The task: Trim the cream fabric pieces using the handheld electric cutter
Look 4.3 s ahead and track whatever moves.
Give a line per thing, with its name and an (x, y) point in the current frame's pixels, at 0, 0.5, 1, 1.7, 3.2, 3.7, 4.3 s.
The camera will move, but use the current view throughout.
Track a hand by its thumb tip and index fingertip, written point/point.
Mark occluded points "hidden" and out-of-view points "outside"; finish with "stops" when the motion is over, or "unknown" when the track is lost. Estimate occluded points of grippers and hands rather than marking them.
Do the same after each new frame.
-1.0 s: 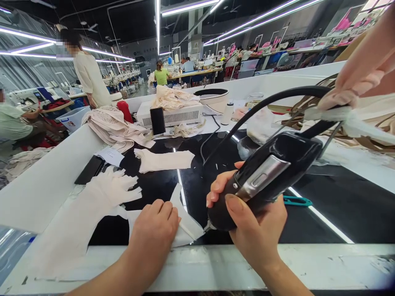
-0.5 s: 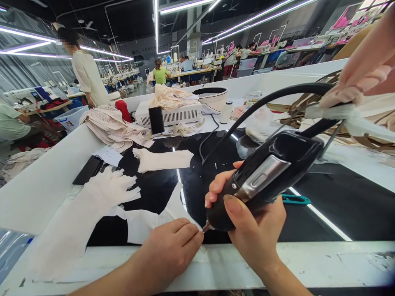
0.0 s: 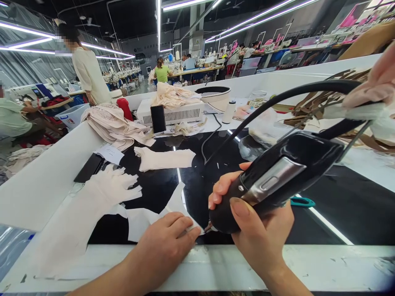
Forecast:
black handheld electric cutter: (275, 177) (248, 165) (240, 161) (239, 169) (224, 161) (218, 157) (222, 162)
cream fabric piece: (165, 218) (166, 218) (167, 219) (178, 235) (179, 234) (180, 235) (178, 239)
left hand: (196, 234)/(200, 230) (190, 233)/(200, 230) (191, 232)/(201, 229) (191, 236)/(190, 231) (194, 260)/(195, 227) (201, 265)/(197, 228) (170, 211)/(185, 213)
right hand: (229, 193)/(240, 180) (216, 177)/(229, 164) (212, 169)/(226, 158) (212, 183)/(228, 164) (203, 174)/(219, 159) stops

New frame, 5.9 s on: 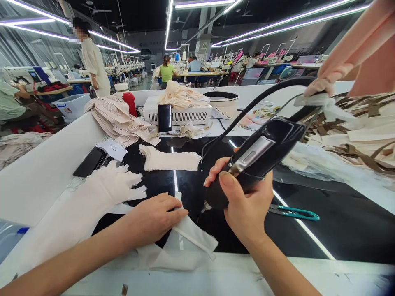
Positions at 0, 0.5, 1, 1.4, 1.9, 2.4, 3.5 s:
black handheld electric cutter: (253, 160) (363, 144) (363, 144) (363, 144) (363, 144) (363, 144) hidden
cream fabric piece: (182, 237) (187, 228) (173, 204) (174, 172) (171, 162) (172, 161) (175, 158)
cream fabric piece: (80, 210) (80, 210) (80, 210) (80, 210) (80, 210) (80, 210) (55, 221)
left hand: (174, 214)/(185, 216) (204, 225)/(194, 226) (178, 192)/(178, 184) (160, 160)/(156, 160) (153, 160)/(157, 162) (155, 165)/(156, 170) (115, 162)/(114, 166)
right hand: (214, 166)/(230, 159) (260, 194)/(316, 189) (173, 202)/(173, 211) (181, 175)/(177, 179) (189, 154)/(181, 154) (192, 161)/(185, 164) (195, 162)/(182, 158)

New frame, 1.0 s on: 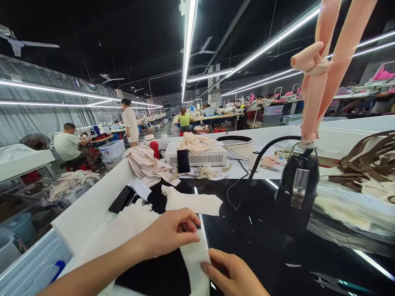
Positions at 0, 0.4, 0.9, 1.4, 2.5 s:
cream fabric piece: (195, 259) (194, 217) (191, 206) (193, 206) (196, 202)
left hand: (199, 241)/(199, 231) (180, 202)/(176, 202) (173, 202)/(177, 205) (175, 208)/(177, 214) (140, 201)/(138, 205)
right hand: (195, 258)/(196, 271) (202, 223)/(198, 227) (210, 199)/(202, 198) (215, 208)/(207, 211) (218, 209)/(203, 203)

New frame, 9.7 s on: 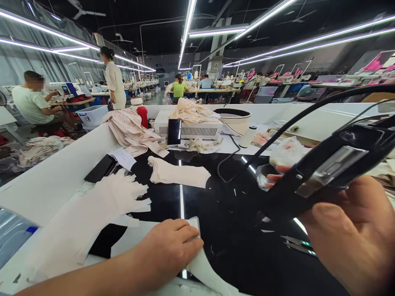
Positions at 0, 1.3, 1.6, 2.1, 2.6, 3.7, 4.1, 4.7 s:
black handheld electric cutter: (330, 169) (246, 167) (246, 168) stops
left hand: (189, 242)/(196, 250) (199, 241)/(202, 244) (198, 240)/(202, 239) (202, 245)/(201, 239) (201, 247)/(201, 237) stops
right hand: (296, 187)/(299, 167) (220, 175)/(229, 158) (219, 176)/(229, 160) (218, 176)/(227, 159) (217, 177)/(226, 160) (219, 177)/(227, 163) (217, 175)/(223, 167) (213, 175)/(221, 162)

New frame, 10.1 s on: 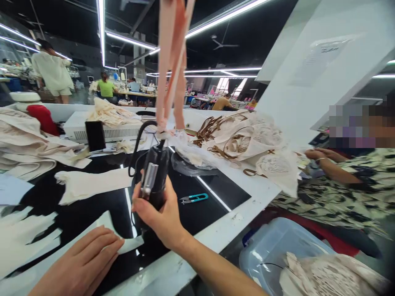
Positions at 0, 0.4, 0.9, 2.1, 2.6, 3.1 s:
black handheld electric cutter: (153, 183) (171, 173) (164, 178) (131, 184) (132, 185) (156, 184)
cream fabric piece: (83, 245) (69, 264) (69, 263) hidden hidden (75, 254)
left hand: (108, 256)/(128, 248) (127, 249)/(133, 246) (132, 249)/(137, 241) unknown
right hand: (120, 202)/(145, 189) (145, 184)/(158, 168) (141, 194)/(149, 186) (90, 226)/(123, 191) (92, 222)/(126, 191) (115, 207)/(142, 193)

